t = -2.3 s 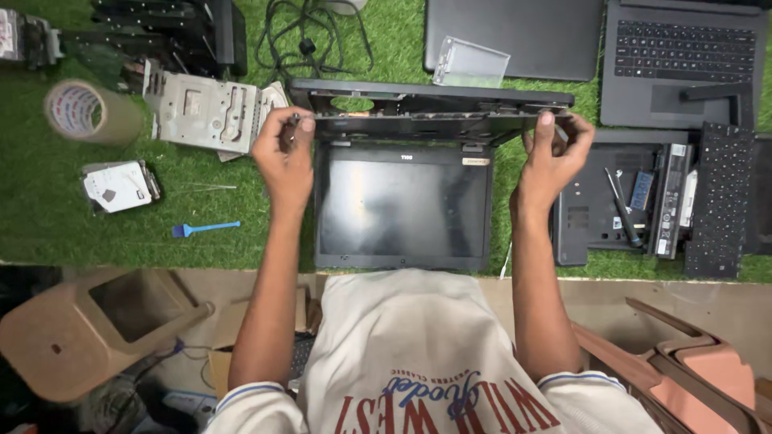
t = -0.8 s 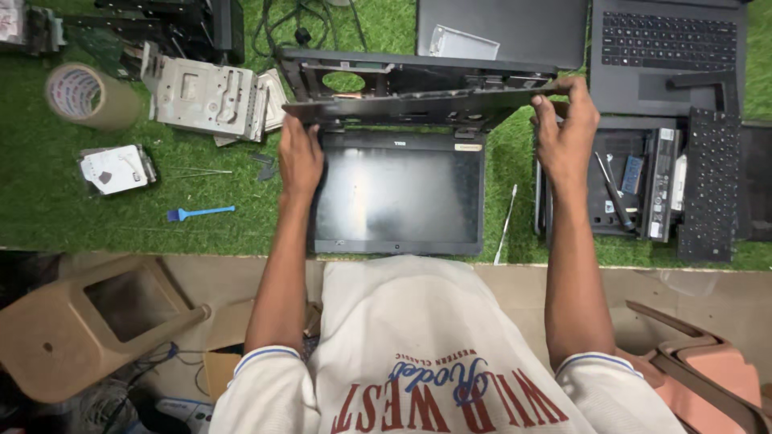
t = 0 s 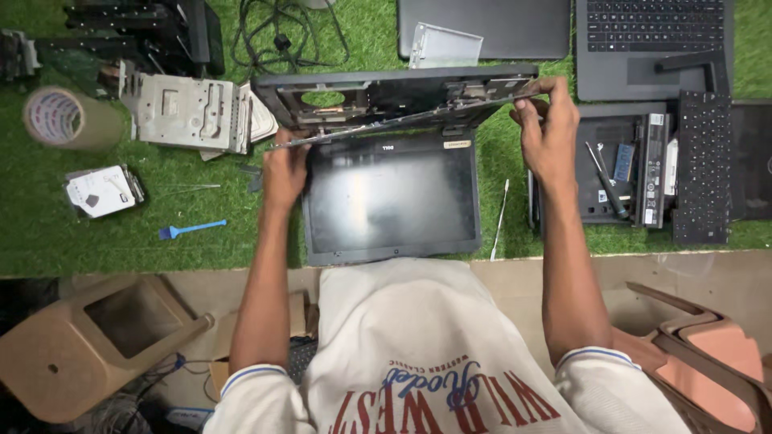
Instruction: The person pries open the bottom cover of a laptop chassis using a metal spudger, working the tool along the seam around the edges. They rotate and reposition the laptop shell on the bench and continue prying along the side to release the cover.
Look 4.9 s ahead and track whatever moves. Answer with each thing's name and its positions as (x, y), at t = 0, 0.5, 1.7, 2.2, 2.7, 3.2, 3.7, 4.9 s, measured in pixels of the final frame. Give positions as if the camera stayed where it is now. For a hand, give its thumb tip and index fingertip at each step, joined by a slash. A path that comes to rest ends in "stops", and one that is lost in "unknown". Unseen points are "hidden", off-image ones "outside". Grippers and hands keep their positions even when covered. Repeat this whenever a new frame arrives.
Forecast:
black Dell laptop with loose casing: (392, 151) (390, 152) (413, 149) (482, 115) (460, 133) (458, 145) (453, 137) (447, 137)
metal spudger: (499, 219) (499, 219) hidden hidden hidden hidden hidden outside
left hand: (315, 129)/(306, 120) (278, 116)/(278, 106) (448, 54)/(443, 37) (322, 53)/(308, 62) (249, 104)/(258, 114) (267, 78)/(272, 113) (255, 75)/(268, 115) (293, 82)/(279, 107)
right hand: (522, 97)/(533, 90) (512, 109)/(523, 94) (476, 181)/(490, 172) (574, 170)/(594, 148) (528, 194)/(530, 195) (523, 184)/(513, 189) (510, 203)/(511, 199) (438, 20)/(468, 6)

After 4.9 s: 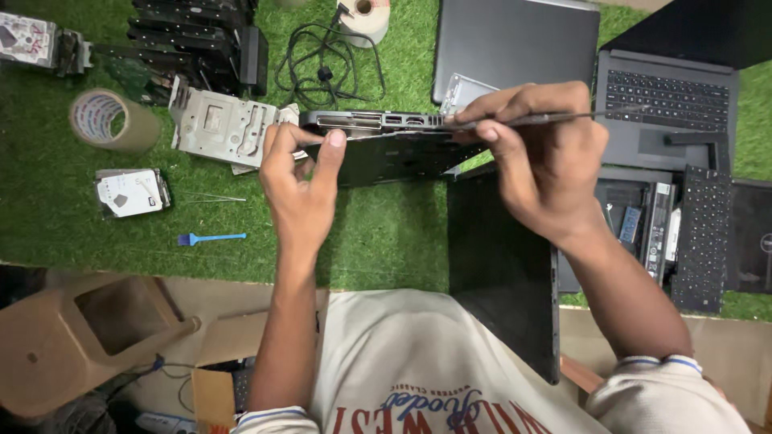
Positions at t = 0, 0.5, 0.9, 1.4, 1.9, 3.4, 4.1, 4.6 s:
metal spudger: (540, 118) (472, 54) (468, 46) (678, 92) (584, 60) (514, 95) (448, 43) (469, 46)
right hand: (488, 112)/(518, 107) (445, 71)/(464, 62) (442, 62)/(456, 38) (705, 54)/(681, 51) (537, 65)/(516, 86) (471, 110)/(465, 106) (457, 16)/(452, 38) (461, 47)/(454, 51)

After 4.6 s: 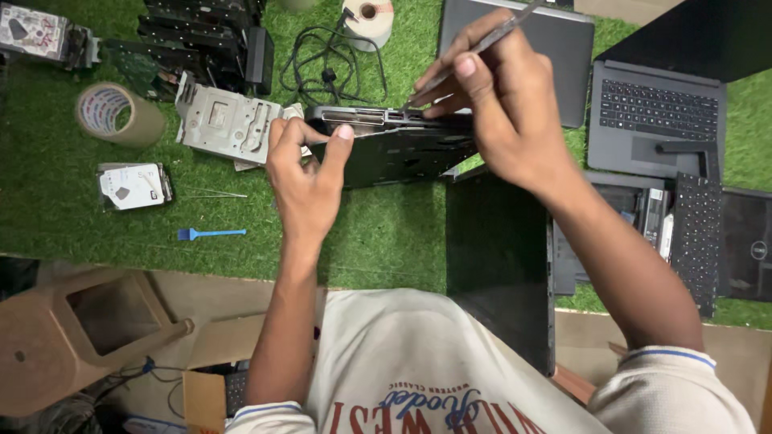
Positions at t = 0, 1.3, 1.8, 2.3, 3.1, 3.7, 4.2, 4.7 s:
black Dell laptop with loose casing: (473, 197) (469, 191) (473, 192) (474, 186) (477, 188) (475, 191) (471, 186) (461, 171)
metal spudger: (473, 51) (443, 3) (386, 54) outside (553, 143) (526, 39) (520, 124) (540, 143)
left hand: (347, 128)/(325, 151) (342, 120)/(320, 139) (345, 117)/(323, 134) (341, 118)/(323, 135) (343, 118)/(325, 139) (338, 111)/(323, 129) (374, 145)/(350, 117) (382, 169)/(352, 146)
right hand: (465, 51)/(458, 55) (412, 23)/(409, 30) (370, 77)/(365, 65) outside/(459, 7) (502, 126)/(505, 124) (491, 65)/(494, 73) (481, 118)/(484, 116) (498, 133)/(502, 134)

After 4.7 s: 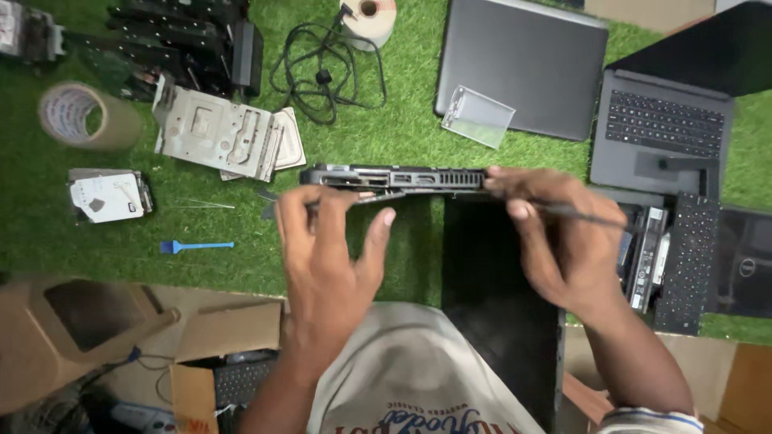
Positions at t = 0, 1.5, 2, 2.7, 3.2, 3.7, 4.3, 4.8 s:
black Dell laptop with loose casing: (473, 229) (452, 235) (457, 236) (452, 239) (453, 233) (460, 235) stops
metal spudger: (557, 210) (534, 145) (546, 187) (477, 103) (535, 139) (501, 151) (459, 98) (457, 103)
left hand: (388, 217)/(357, 194) (375, 231)/(353, 224) (372, 231)/(348, 219) (385, 233)/(346, 217) (379, 226)/(352, 202) (368, 225)/(346, 201) (386, 220)/(391, 199) (380, 222)/(390, 199)
right hand: (513, 192)/(517, 194) (479, 173)/(481, 179) (500, 182)/(504, 178) (452, 125)/(455, 133) (485, 149)/(488, 149) (473, 151)/(478, 156) (443, 115)/(448, 125) (443, 110)/(447, 117)

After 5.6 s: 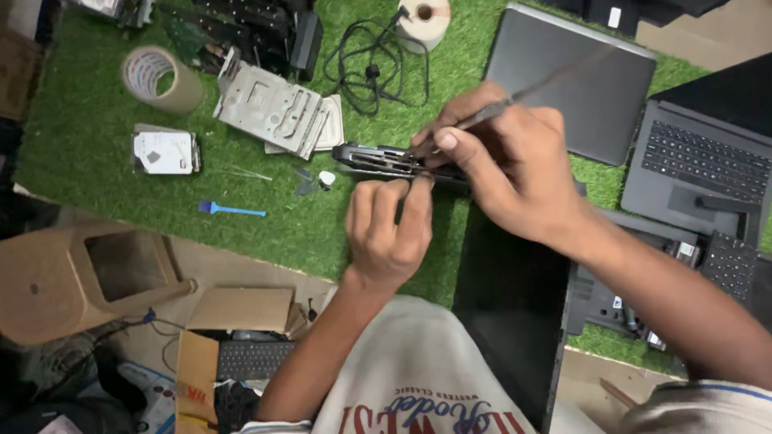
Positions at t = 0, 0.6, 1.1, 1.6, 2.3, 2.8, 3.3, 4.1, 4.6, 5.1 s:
black Dell laptop with loose casing: (485, 235) (488, 230) (488, 224) (482, 240) (488, 227) (490, 220) (498, 222) (503, 227) (514, 226) (512, 230)
metal spudger: (497, 108) (450, 77) (432, 91) (453, 104) (402, 80) (636, 120) (599, 185) (618, 197) (609, 183) (568, 152)
left hand: (422, 182)/(422, 173) (423, 183)/(422, 177) (420, 189)/(421, 180) (422, 188)/(424, 173) (422, 193)/(430, 175) (427, 180)/(441, 164) (428, 178)/(436, 168) (432, 173)/(433, 158) (428, 169)/(426, 152) (426, 167)/(422, 150)
right hand: (448, 127)/(443, 129) (427, 110)/(432, 115) (419, 90)/(421, 101) (403, 134)/(403, 133) (390, 92)/(397, 101) (585, 125)/(580, 126) (558, 172)/(555, 181) (574, 176)/(573, 177) (584, 174)/(578, 172) (560, 154)/(562, 159)

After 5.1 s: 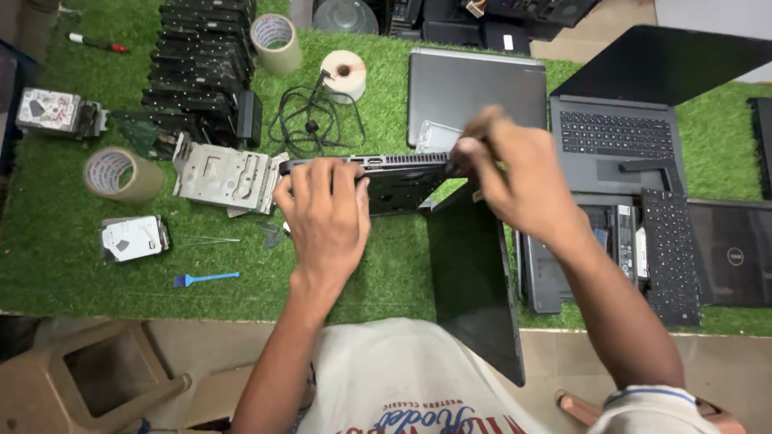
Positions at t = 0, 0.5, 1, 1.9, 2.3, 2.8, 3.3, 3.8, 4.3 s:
black Dell laptop with loose casing: (455, 219) (454, 220) (455, 220) (454, 223) (449, 222) (447, 224) (444, 223) (439, 225) (434, 229)
metal spudger: (473, 139) (543, 173) (531, 188) (504, 176) (476, 155) (469, 132) (473, 136) (476, 170) (432, 133)
right hand: (467, 141)/(471, 146) (510, 165)/(506, 164) (495, 175)/(490, 172) (480, 172)/(473, 173) (456, 158)/(450, 159) (447, 139)/(447, 148) (447, 144)/(449, 150) (432, 173)/(427, 171) (404, 148)/(405, 154)

